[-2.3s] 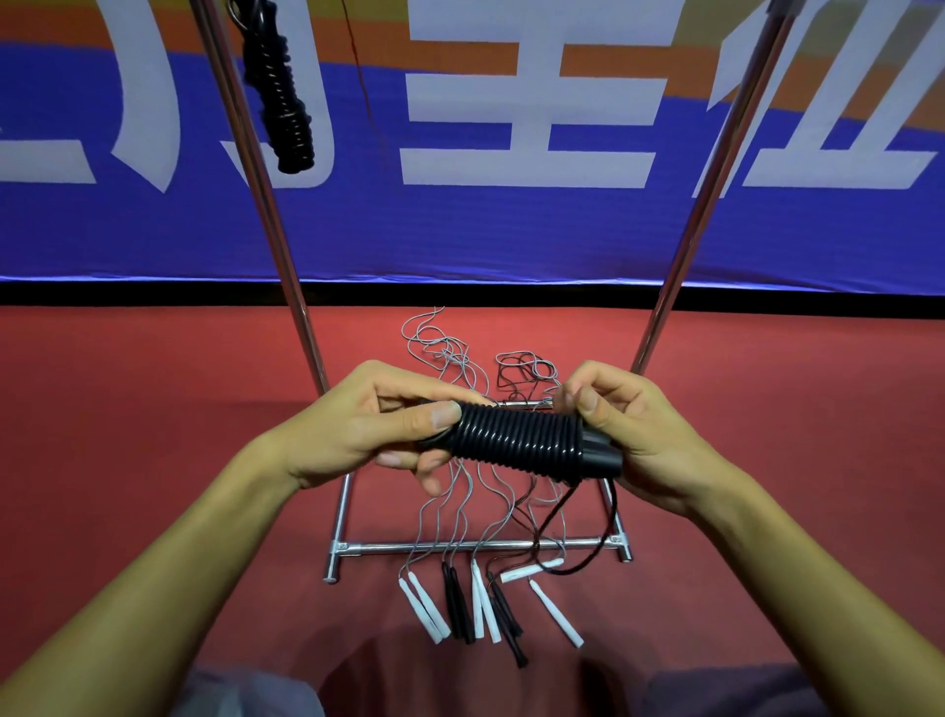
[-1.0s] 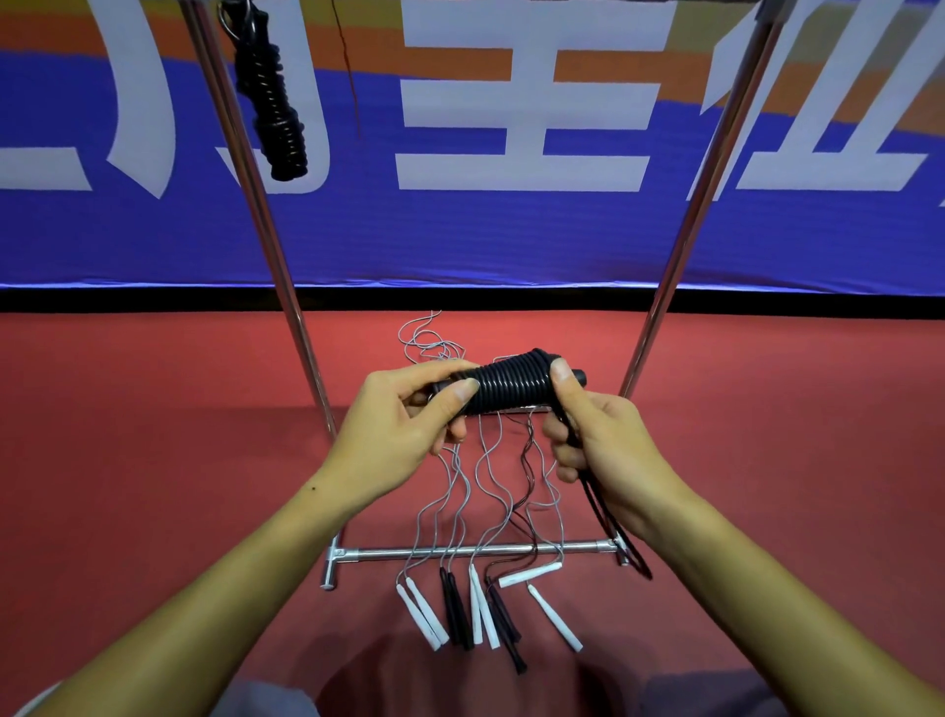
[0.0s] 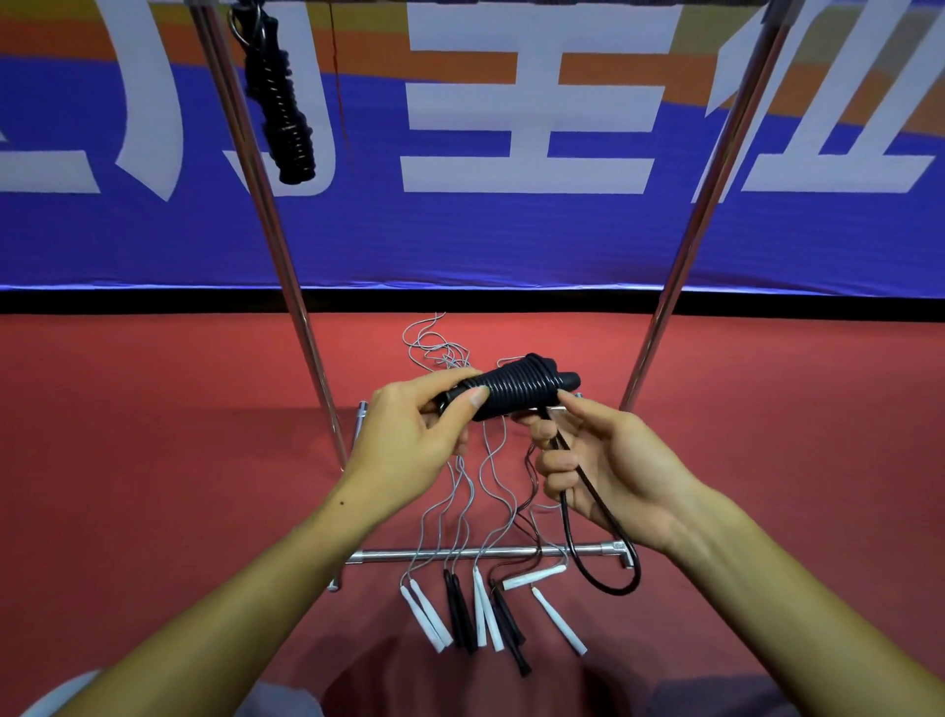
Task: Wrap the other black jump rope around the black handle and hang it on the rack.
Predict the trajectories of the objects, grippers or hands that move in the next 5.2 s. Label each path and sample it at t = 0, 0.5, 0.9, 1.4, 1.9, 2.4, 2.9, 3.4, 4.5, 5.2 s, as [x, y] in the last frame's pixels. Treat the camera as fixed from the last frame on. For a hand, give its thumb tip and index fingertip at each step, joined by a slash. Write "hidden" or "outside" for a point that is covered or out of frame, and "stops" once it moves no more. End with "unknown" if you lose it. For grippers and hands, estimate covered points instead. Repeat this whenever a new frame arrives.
black jump rope with black handles: [511, 387] [526, 394] [515, 434] [509, 497] [545, 526] [562, 390] [561, 352] [595, 344] [577, 367] [547, 352]
left hand: [474, 389]/[487, 376] [491, 400]/[500, 382] [490, 428]/[489, 425] [477, 473]/[495, 479] [481, 478]/[518, 479] [490, 380]/[530, 412] [516, 365]/[541, 382] [547, 340]/[519, 353] [529, 393]/[534, 359] [503, 372]/[501, 345]
right hand: [551, 397]/[527, 410] [542, 439]/[541, 447] [558, 476]/[570, 460] [554, 501]/[563, 492] [566, 488]/[564, 478] [567, 374]/[566, 368] [551, 361]/[545, 371] [572, 320]/[559, 336] [591, 333]/[527, 344] [548, 332]/[500, 360]

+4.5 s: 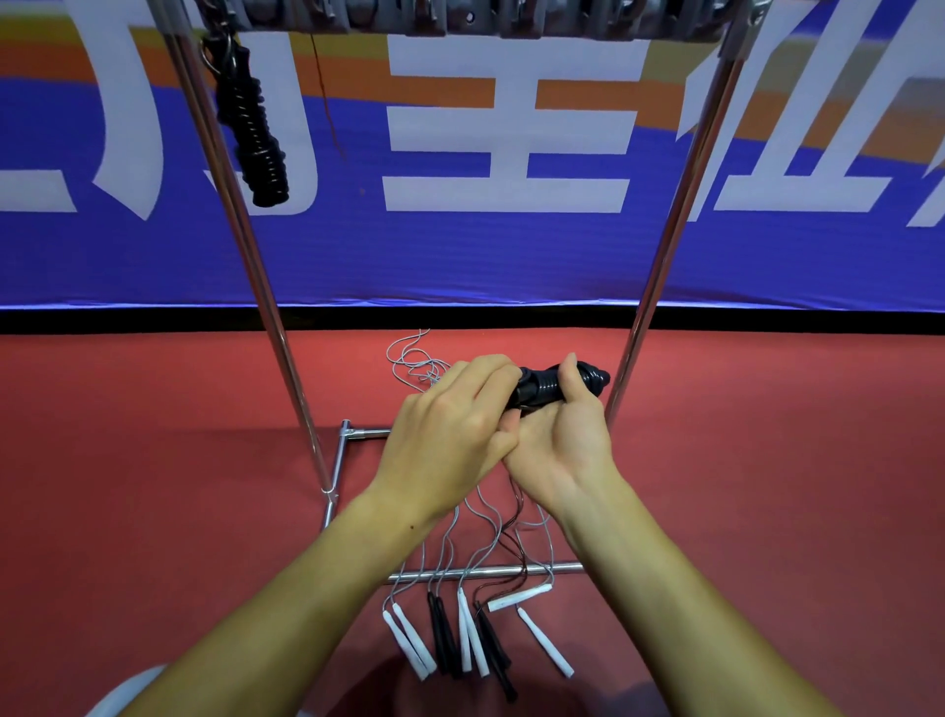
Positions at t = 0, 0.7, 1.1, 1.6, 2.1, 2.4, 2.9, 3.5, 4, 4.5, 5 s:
black jump rope with black handles: [551, 386] [520, 371] [488, 396] [484, 404] [486, 402] [502, 406] [514, 409] [523, 413] [524, 411] [505, 432] [510, 430]
left hand: [503, 412]/[508, 378] [477, 391]/[474, 365] [465, 411]/[461, 387] [474, 410]/[461, 408] [445, 398]/[474, 388] [449, 399]/[473, 384] [457, 393]/[472, 371] [467, 390]/[480, 369] [466, 388]/[484, 370] [455, 384]/[482, 371] [460, 390]/[476, 381]
right hand: [564, 352]/[501, 363] [520, 351]/[474, 379] [485, 446]/[507, 387] [494, 418]/[497, 392] [498, 414]/[493, 393] [500, 415]/[495, 398] [483, 410]/[486, 396] [494, 410]/[493, 414] [485, 407]/[508, 395] [474, 430]/[480, 373] [472, 427]/[494, 392]

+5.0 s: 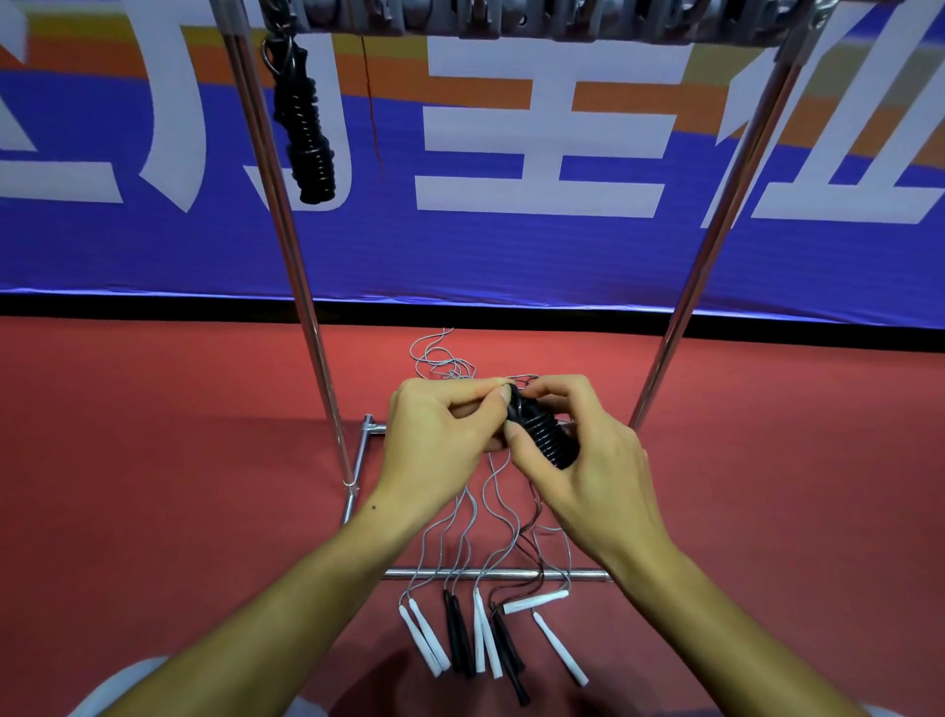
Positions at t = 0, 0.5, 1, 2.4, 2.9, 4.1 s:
black jump rope with black handles: [546, 435] [537, 434] [558, 465] [568, 464] [568, 474] [553, 459]
left hand: [496, 393]/[512, 384] [494, 392]/[516, 384] [510, 413]/[528, 384] [518, 403]/[518, 391] [520, 416]/[519, 405] [503, 431]/[499, 431]
right hand: [508, 430]/[532, 396] [520, 417]/[515, 400] [548, 411]/[544, 412] [547, 411]/[563, 380] [549, 418]/[543, 404] [522, 458]/[525, 437]

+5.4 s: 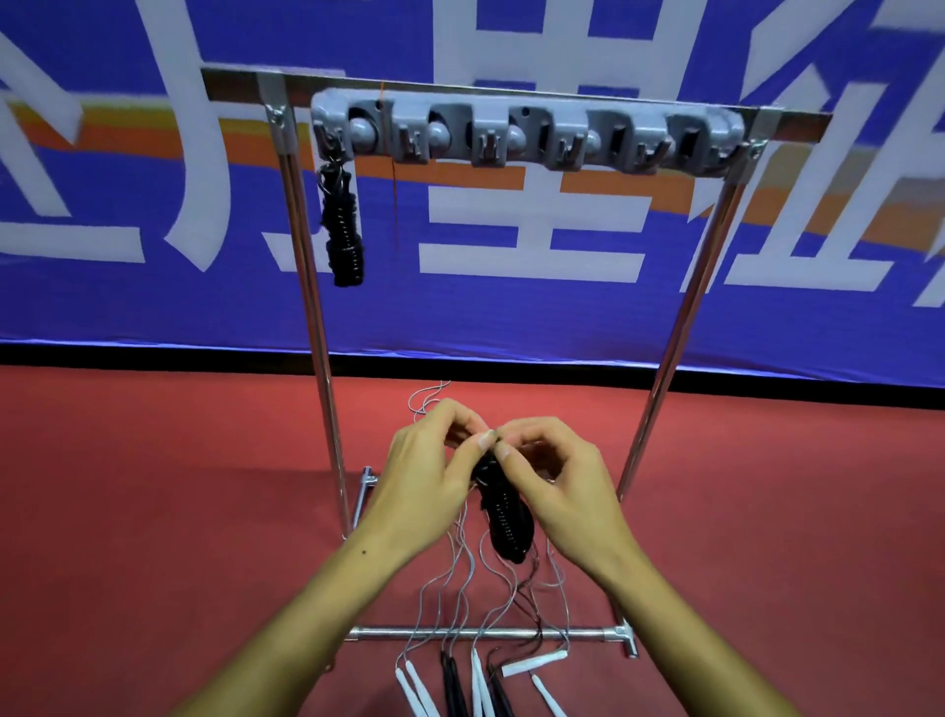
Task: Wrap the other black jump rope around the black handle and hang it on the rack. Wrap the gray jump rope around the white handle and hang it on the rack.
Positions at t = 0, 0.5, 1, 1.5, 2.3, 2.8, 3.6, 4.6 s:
black jump rope with black handles: [503, 506] [470, 392] [425, 239] [421, 244] [406, 223] stops
gray jump rope with white handles: [537, 662] [537, 662] [537, 662] [537, 662] [537, 662] [537, 662] [545, 666] [628, 521]
left hand: [483, 433]/[483, 438] [431, 317]/[434, 317] [393, 133]/[401, 140] [390, 141]/[397, 151] [505, 277]/[514, 285] [551, 560]/[561, 567] [523, 665]/[525, 656] [568, 516]/[568, 546]
right hand: [502, 451]/[502, 451] [466, 316]/[468, 324] [417, 137]/[403, 169] [412, 148]/[410, 174] [581, 292]/[561, 281] [603, 560]/[590, 554] [553, 698]/[563, 690] [614, 526]/[609, 538]

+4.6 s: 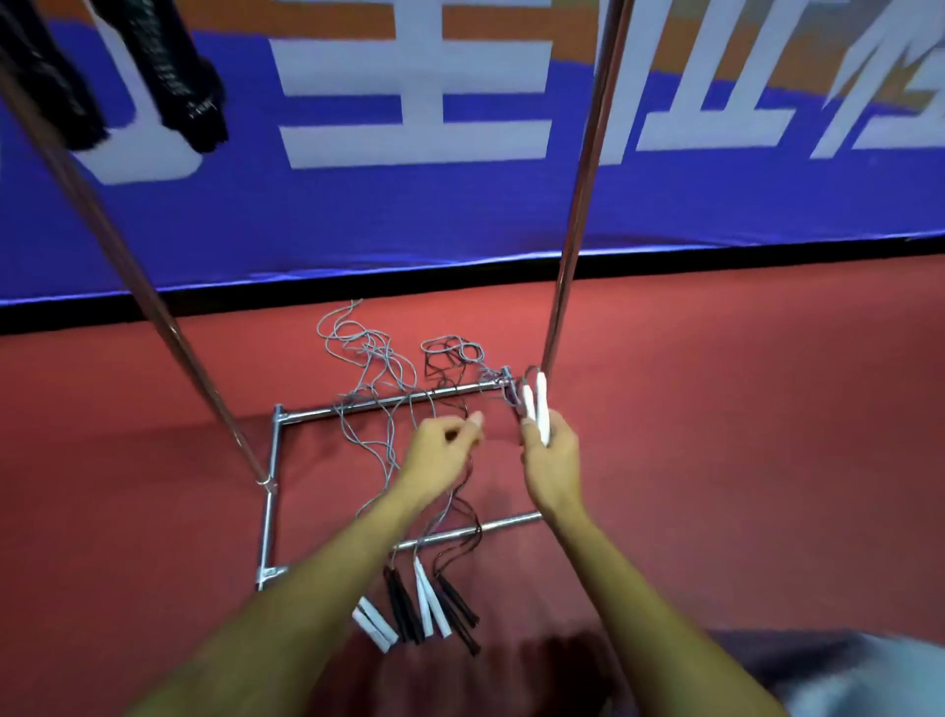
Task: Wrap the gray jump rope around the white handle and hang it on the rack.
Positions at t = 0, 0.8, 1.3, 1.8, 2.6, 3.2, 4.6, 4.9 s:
gray jump rope with white handles: [537, 411] [565, 323] [362, 404] [377, 497] [547, 391] [433, 353] [526, 320] [553, 321]
left hand: [479, 417]/[482, 448] [377, 424]/[366, 449] [361, 375]/[358, 433] [369, 369]/[358, 428] [334, 396]/[339, 436] [420, 383]/[396, 438] [375, 473]/[357, 485] [333, 469]/[308, 507]
right hand: [526, 418]/[522, 431] [550, 348]/[552, 374] [372, 418]/[346, 415] [356, 460]/[364, 487] [503, 409]/[519, 415] [435, 383]/[427, 403] [533, 321]/[528, 361] [563, 311]/[548, 344]

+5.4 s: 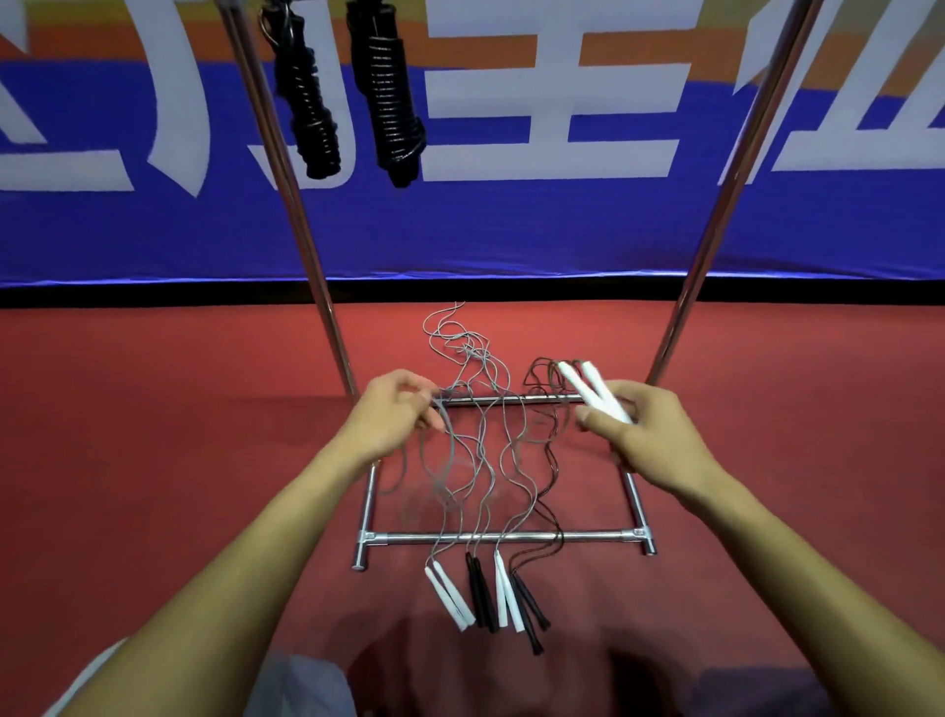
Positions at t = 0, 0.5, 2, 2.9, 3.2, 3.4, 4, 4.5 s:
gray jump rope with white handles: [595, 395] [545, 432] [553, 355] [584, 441] [619, 470] [609, 445] [580, 396] [593, 394]
left hand: [424, 393]/[434, 393] [512, 403]/[502, 392] [497, 360]/[493, 359] [540, 414]/[542, 413] [552, 424]/[548, 418] [544, 404]/[543, 395] [526, 375]/[518, 380] [536, 396]/[524, 382]
right hand: [581, 413]/[585, 406] [543, 456]/[534, 445] [485, 451]/[507, 414] [584, 408]/[586, 406] [593, 412]/[591, 412] [572, 397]/[564, 401] [552, 377]/[550, 395] [557, 383]/[554, 400]

